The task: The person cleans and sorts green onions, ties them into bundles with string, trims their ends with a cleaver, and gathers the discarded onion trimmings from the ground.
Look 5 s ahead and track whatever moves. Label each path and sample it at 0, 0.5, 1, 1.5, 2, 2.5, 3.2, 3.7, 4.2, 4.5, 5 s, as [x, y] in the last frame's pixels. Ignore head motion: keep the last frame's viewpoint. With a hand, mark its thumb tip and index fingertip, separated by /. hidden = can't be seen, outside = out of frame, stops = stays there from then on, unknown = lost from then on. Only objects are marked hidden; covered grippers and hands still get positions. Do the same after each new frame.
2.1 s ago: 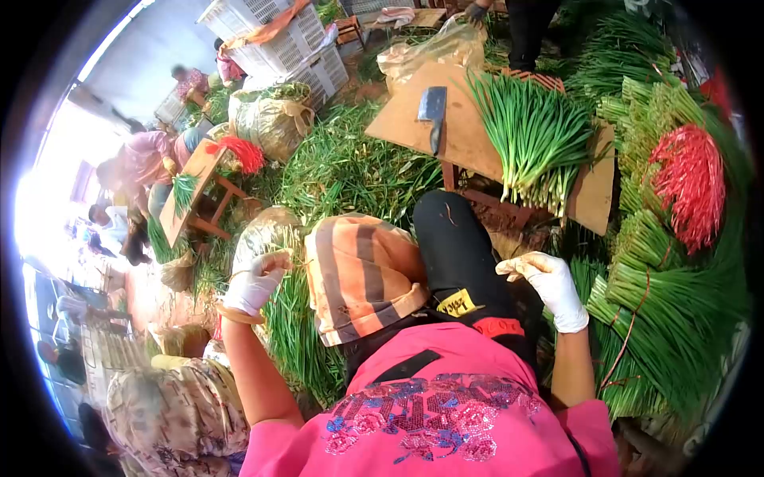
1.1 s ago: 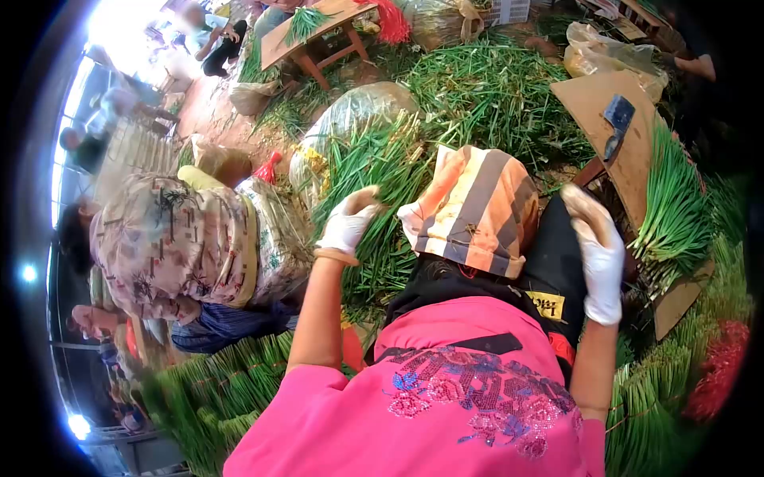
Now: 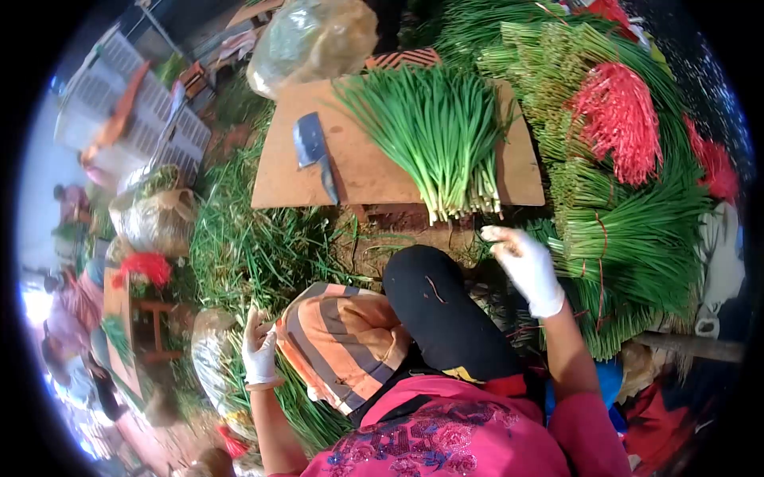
bunch of green onions: [439, 141] [442, 134] [434, 124] [430, 140] [430, 140] [430, 140] [430, 140] [430, 140] [430, 140] [430, 140] [433, 116]
red plastic string: hidden hidden hidden hidden [621, 195] [565, 257] [521, 263] [506, 191] [489, 157] [499, 156] [424, 139]
left hand: [273, 334]/[252, 308] [420, 129]/[395, 131] [450, 140]/[408, 123] [435, 126]/[439, 126] [467, 199]/[472, 199] [519, 303]/[520, 287] [483, 289]/[484, 286] [449, 249]/[449, 231] [397, 175]/[388, 177] [384, 165]/[376, 167] [418, 144]/[415, 143]
right hand: [499, 247]/[495, 231] [499, 128]/[495, 144] [457, 134]/[472, 133] [609, 192]/[606, 186] [615, 208]/[611, 208] [534, 294]/[526, 294] [545, 236]/[534, 246] [518, 163]/[513, 166] [487, 166]/[487, 163] [499, 148]/[496, 153] [436, 130]/[437, 128]

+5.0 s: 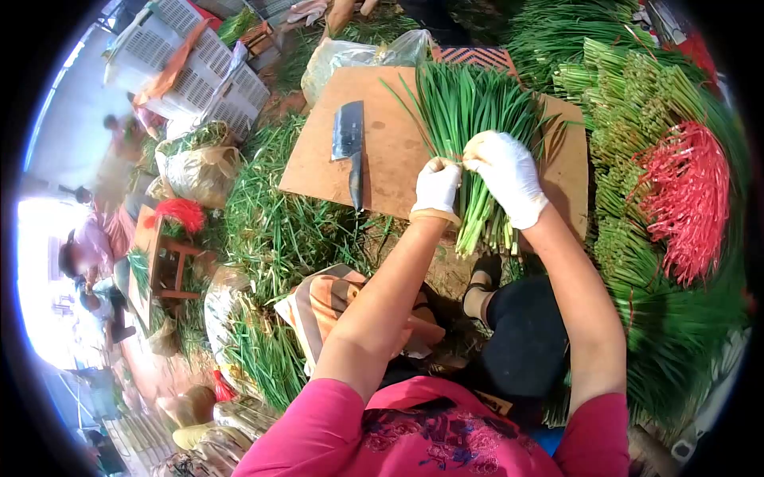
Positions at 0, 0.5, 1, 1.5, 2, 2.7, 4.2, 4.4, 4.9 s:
bunch of green onions: [480, 137] [469, 141] [471, 142] [471, 142] [465, 151] [475, 143] [521, 146] [513, 117] [464, 77]
red plastic string: [460, 165] [434, 181] [435, 179] [437, 179] [471, 178] [465, 162] [515, 185] [497, 188] [463, 170]
left hand: [455, 166]/[452, 165] [424, 173]/[428, 173] [422, 174]/[429, 175] [429, 178]/[433, 174] [430, 173]/[430, 171] [438, 133]/[430, 130] [524, 139]/[507, 120] [520, 134]/[497, 86] [478, 144]/[466, 85]
right hand: [473, 161]/[475, 157] [442, 181]/[444, 176] [445, 180]/[448, 177] [443, 179]/[448, 178] [508, 134]/[508, 143] [510, 142]/[505, 161] [544, 158]/[536, 160] [545, 136]/[534, 132] [505, 111]/[500, 101]

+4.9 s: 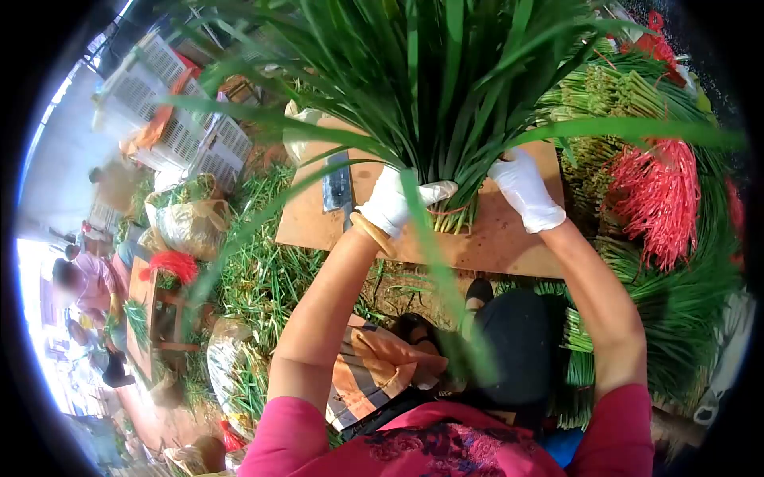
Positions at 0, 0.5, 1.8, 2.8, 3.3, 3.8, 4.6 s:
bunch of green onions: [444, 131] [452, 116] [441, 189] [441, 189] [449, 184] [453, 186] [449, 191]
red plastic string: [451, 212] [434, 226] [429, 225] [419, 227] [429, 224] [426, 216] [434, 242]
left hand: [461, 189]/[446, 135] [460, 177]/[436, 131] [417, 193]/[414, 192] [321, 210]/[323, 191] [399, 282]/[382, 224] [385, 231]/[392, 226] [432, 249]/[407, 193]
right hand: [481, 153]/[475, 144] [472, 165]/[467, 159] [464, 223]/[464, 218] [441, 213]/[440, 209] [425, 176]/[420, 183] [417, 165]/[415, 173] [448, 235]/[450, 243]

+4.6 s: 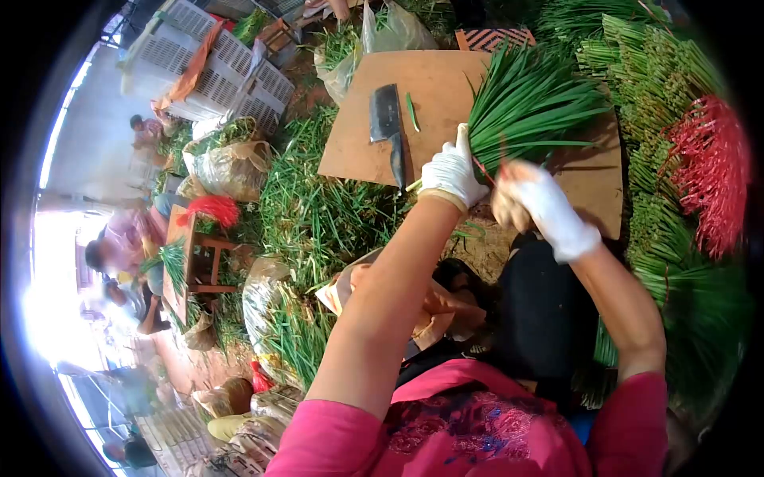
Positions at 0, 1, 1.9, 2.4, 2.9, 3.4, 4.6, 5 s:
bunch of green onions: [504, 129] [508, 102] [500, 109] [282, 214] [259, 252] [349, 170] [414, 147] [410, 149]
red plastic string: [487, 175] hidden [494, 171] [301, 238] [279, 251] [385, 154] [490, 196] [496, 220]
cleaver with black handle: [387, 125] [387, 125] [387, 125] [387, 125] [386, 121] [530, 119] [567, 137] [538, 141]
left hand: [483, 189]/[457, 127] [488, 180]/[471, 127] [483, 164]/[461, 113] [267, 252]/[311, 229] [265, 271]/[292, 241] [384, 181]/[424, 158] [506, 158]/[506, 105] [512, 149]/[496, 121]
right hand: [502, 171]/[504, 180] [469, 107]/[469, 119] [564, 156]/[561, 159] [478, 183]/[489, 168] [402, 151]/[408, 113] [565, 152]/[570, 146] [572, 202]/[576, 181] [542, 203]/[550, 184]

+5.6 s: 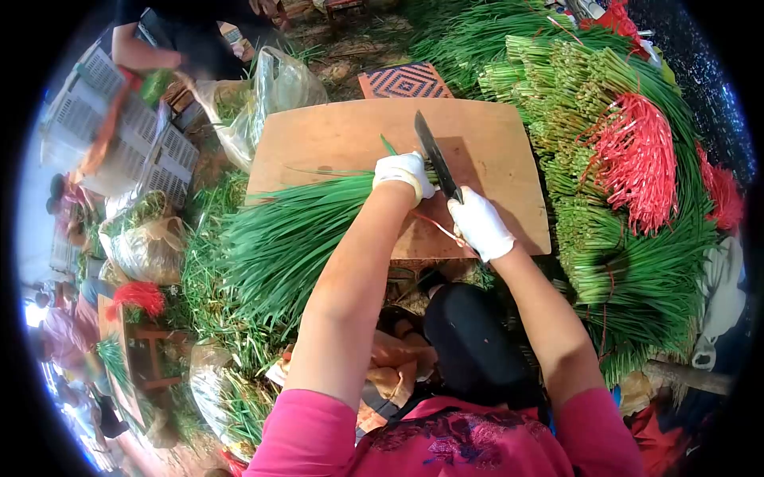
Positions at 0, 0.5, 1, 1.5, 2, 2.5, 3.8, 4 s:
bunch of green onions: [328, 224] [334, 214] [338, 218] [297, 177] [281, 325] [381, 417] [374, 391] [442, 434]
red plastic string: [432, 224] [435, 230] [406, 219] [306, 179] [185, 299] [343, 421] [319, 381] [446, 420]
cleaver with black handle: [437, 161] [439, 179] [476, 152] [403, 231] [430, 203] stops
left hand: [433, 190]/[415, 169] [431, 192]/[416, 169] [402, 231]/[392, 159] [306, 193]/[274, 134] [263, 350]/[213, 249] [408, 444]/[315, 356] [364, 422]/[297, 345] [324, 387]/[352, 317]
right hand: [455, 205]/[458, 211] [450, 214]/[450, 220] [501, 191]/[498, 193] [463, 237]/[457, 232] [495, 224]/[497, 197] unknown

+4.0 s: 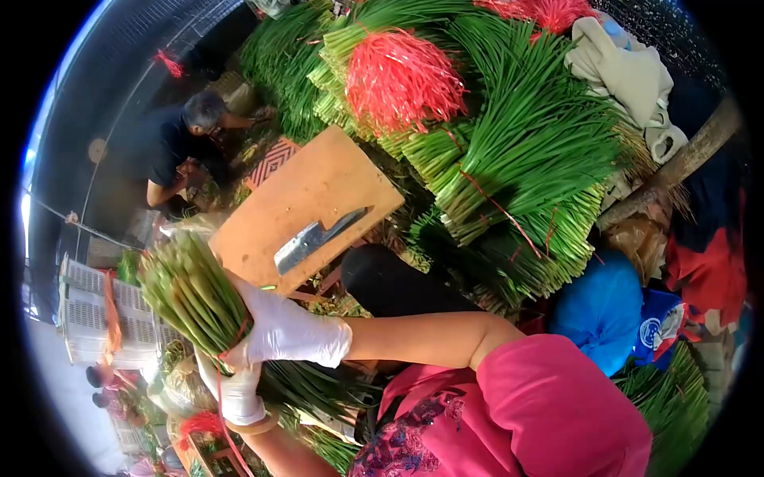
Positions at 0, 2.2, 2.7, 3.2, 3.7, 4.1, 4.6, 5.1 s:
orange striped cloth: [329, 384] [329, 384] [329, 384] [329, 384] [329, 384] [329, 384] [333, 438] [306, 476]
left hand: [198, 341]/[210, 314] [260, 466]/[264, 463] outside [304, 467]/outside [313, 463]/[314, 472] [274, 450]/[261, 449] [331, 460]/[330, 458] outside
right hand: [222, 364]/[201, 267] [413, 305]/[386, 297] [298, 380]/[287, 385] [309, 354]/[301, 353] [270, 355]/[258, 357] [219, 375]/[213, 374] [299, 438]/[299, 434] [303, 451]/[302, 446]

